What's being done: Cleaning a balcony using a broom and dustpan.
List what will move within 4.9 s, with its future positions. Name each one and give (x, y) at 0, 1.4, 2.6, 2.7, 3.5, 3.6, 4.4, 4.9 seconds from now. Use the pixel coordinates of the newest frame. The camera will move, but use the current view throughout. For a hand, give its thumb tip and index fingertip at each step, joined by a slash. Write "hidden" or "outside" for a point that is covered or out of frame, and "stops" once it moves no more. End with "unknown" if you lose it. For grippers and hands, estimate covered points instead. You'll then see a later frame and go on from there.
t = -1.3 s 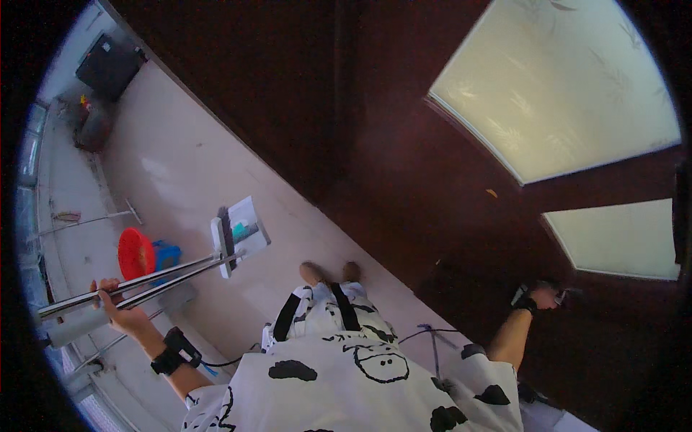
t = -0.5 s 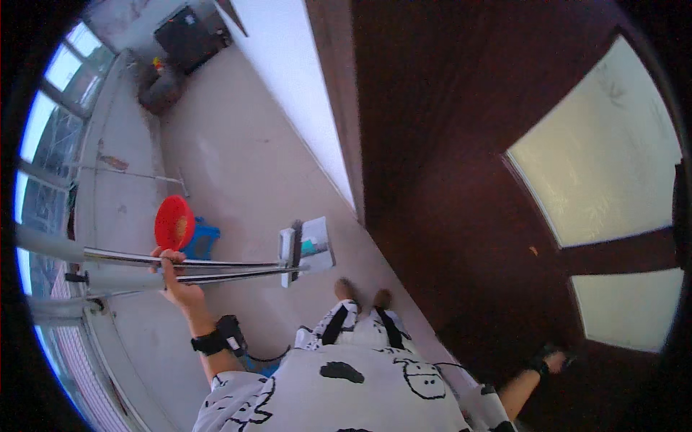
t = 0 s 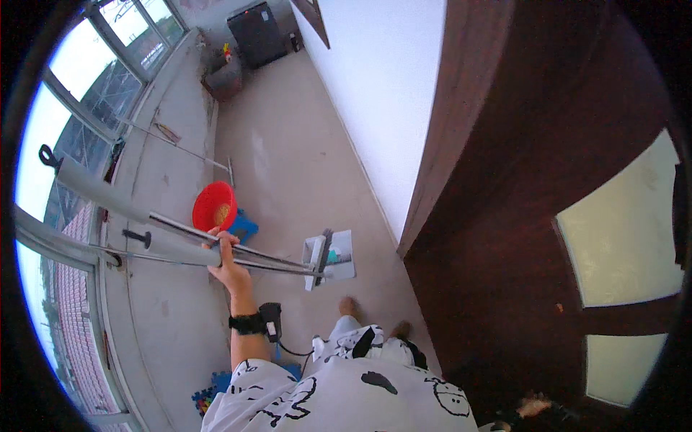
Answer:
grey long-handled broom: (238, 248) (280, 270) (251, 272) (251, 271) (230, 242) (237, 236) (245, 236) (270, 184)
grey long-handled dustpan: (331, 260) (294, 270) (261, 261) (261, 259) (291, 235) stops
dark wooden door with frosted panes: (558, 308) hidden hidden hidden (565, 237) stops
left hand: (226, 237)/(220, 230) (325, 271)/(315, 258) (292, 273)/(286, 262) (291, 273)/(286, 261) (279, 276)/(269, 275) (275, 272)/(268, 275) (283, 271)/(276, 272) (271, 261)/(260, 254)
right hand: (553, 389)/(551, 388) (259, 279)/(265, 272) (242, 311)/(239, 299) (240, 312)/(237, 299) (199, 314)/(187, 302) (195, 311)/(194, 299) (221, 308)/(216, 298) (292, 247)/(289, 242)

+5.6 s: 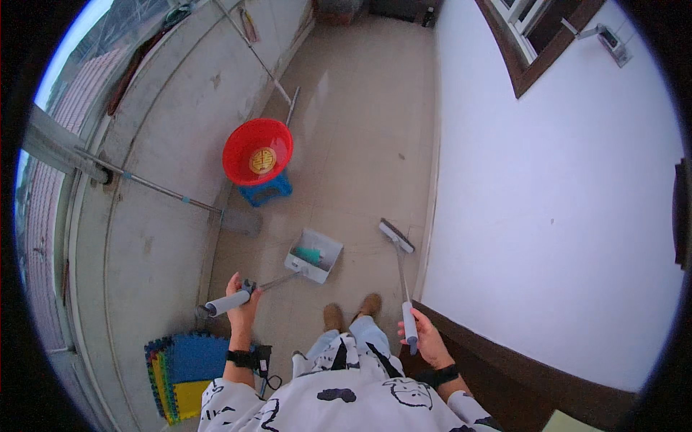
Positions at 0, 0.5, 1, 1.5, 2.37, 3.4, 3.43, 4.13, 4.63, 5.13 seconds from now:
grey long-handled broom: (402, 275) (421, 277) (394, 296) (414, 196) (367, 219) (287, 235) (273, 244) (343, 234) (268, 225) (335, 257)
grey long-handled dustpan: (311, 258) (319, 251) (296, 255) (285, 265) (278, 284) (289, 332) (288, 336) (308, 341) (306, 337) (312, 347)
left hand: (255, 289)/(239, 275) (244, 290)/(238, 287) (218, 307)/(215, 308) (225, 323)/(221, 323) (270, 375)/(267, 377) (318, 389)/(318, 391) (320, 391)/(320, 393) (339, 403)/(341, 404) (342, 401)/(342, 402) (349, 403)/(350, 403)
right hand: (408, 328)/(412, 311) (436, 326)/(432, 315) (447, 310)/(442, 316) (427, 236)/(428, 232) (466, 209)/(463, 199) (368, 223)/(360, 216) (349, 230)/(342, 223) (412, 217)/(404, 210) (320, 219)/(314, 213) (389, 218)/(377, 213)

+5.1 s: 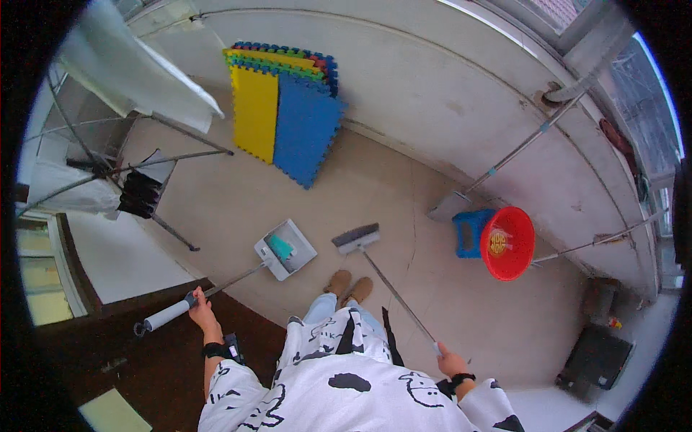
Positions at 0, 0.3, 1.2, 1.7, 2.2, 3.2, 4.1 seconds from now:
grey long-handled broom: (394, 292) (418, 302) (192, 188) (283, 231) (297, 234) (175, 199) (145, 240)
grey long-handled dustpan: (283, 252) (262, 260) (198, 260) (196, 287) (188, 305) (181, 285) (214, 336)
left hand: (198, 290)/(197, 290) (194, 298)/(195, 298) (192, 335)/(188, 335) (187, 349)/(185, 350) (190, 348)/(186, 349) (203, 365)/(201, 366) (264, 386)/(263, 389)
right hand: (439, 357)/(443, 343) (464, 369)/(469, 356) (217, 199)/(220, 194) (362, 253)/(356, 242) (358, 247)/(352, 233) (209, 187)/(212, 185) (172, 201)/(162, 204)

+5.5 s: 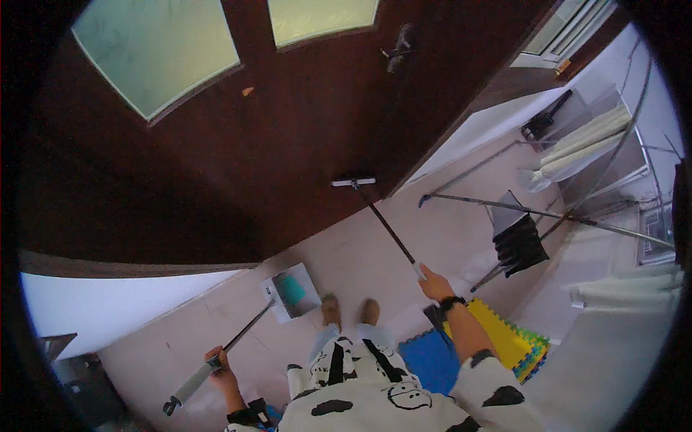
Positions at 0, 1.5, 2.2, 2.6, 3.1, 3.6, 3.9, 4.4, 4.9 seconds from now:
grey long-handled broom: (383, 220) (358, 231) (405, 248) (280, 302) (352, 308) (489, 282) (467, 281) (383, 356) (391, 345)
grey long-handled dustpan: (289, 294) (290, 306) (266, 312) (256, 325) (273, 333) (336, 292) (360, 256) (413, 245) (397, 273)
left hand: (222, 352)/(217, 350) (236, 386)/(231, 386) (227, 384)/(223, 383) (227, 398)/(224, 398) (217, 388)/(213, 385) (235, 325)/(221, 317) (239, 274)/(235, 275) (326, 200)/(324, 200) (339, 205)/(337, 202)
right hand: (421, 285)/(425, 271) (405, 278)/(401, 263) (408, 293)/(412, 283) (321, 340)/(317, 325) (411, 380)/(415, 362) (471, 315)/(470, 314) (448, 326)/(447, 326) (324, 410)/(332, 406) (330, 407)/(342, 402)

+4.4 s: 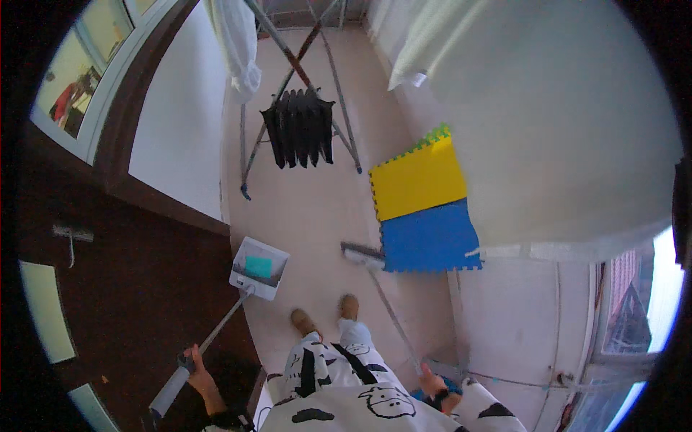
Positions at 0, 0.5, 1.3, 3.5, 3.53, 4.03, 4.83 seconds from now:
grey long-handled broom: (388, 306) (371, 305) (408, 394) outside outside outside outside
grey long-handled dustpan: (258, 270) (275, 305) (296, 318) (464, 384) (463, 387) (456, 404) outside
left hand: (193, 352)/(194, 352) (193, 351)/(192, 349) (209, 339)/(206, 335) (451, 336)/(451, 329) (450, 336)/(450, 330) (474, 356)/(479, 347) (494, 425)/(498, 422)
right hand: (419, 380)/(421, 369) (412, 382)/(414, 367) outside outside outside outside unknown

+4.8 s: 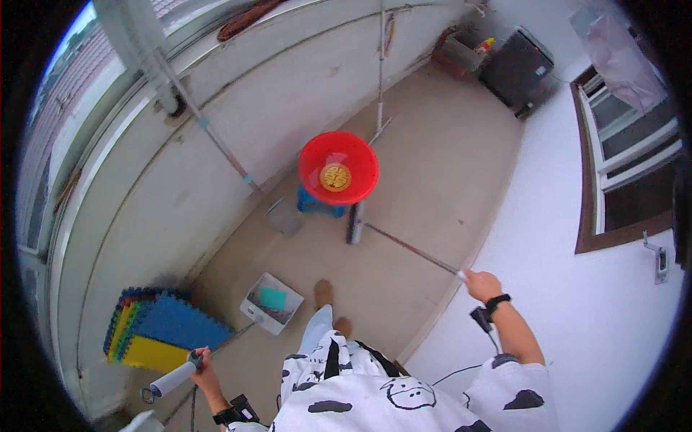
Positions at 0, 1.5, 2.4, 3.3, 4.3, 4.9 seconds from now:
grey long-handled broom: (403, 244) (433, 299) (461, 249) (460, 182) (498, 181) (502, 204)
grey long-handled dustpan: (270, 305) (375, 232) (385, 215) (393, 191) (469, 149) (484, 133)
left hand: (205, 352)/(202, 352) (319, 244)/(318, 242) (331, 239)/(327, 238) (367, 221)/(366, 219) (442, 143)/(440, 140) (460, 112)/(459, 109)
right hand: (468, 282)/(468, 276) (436, 346)/(434, 345) (509, 294)/(511, 290) (513, 211)/(515, 211) (522, 241)/(524, 236) (504, 222)/(500, 225)

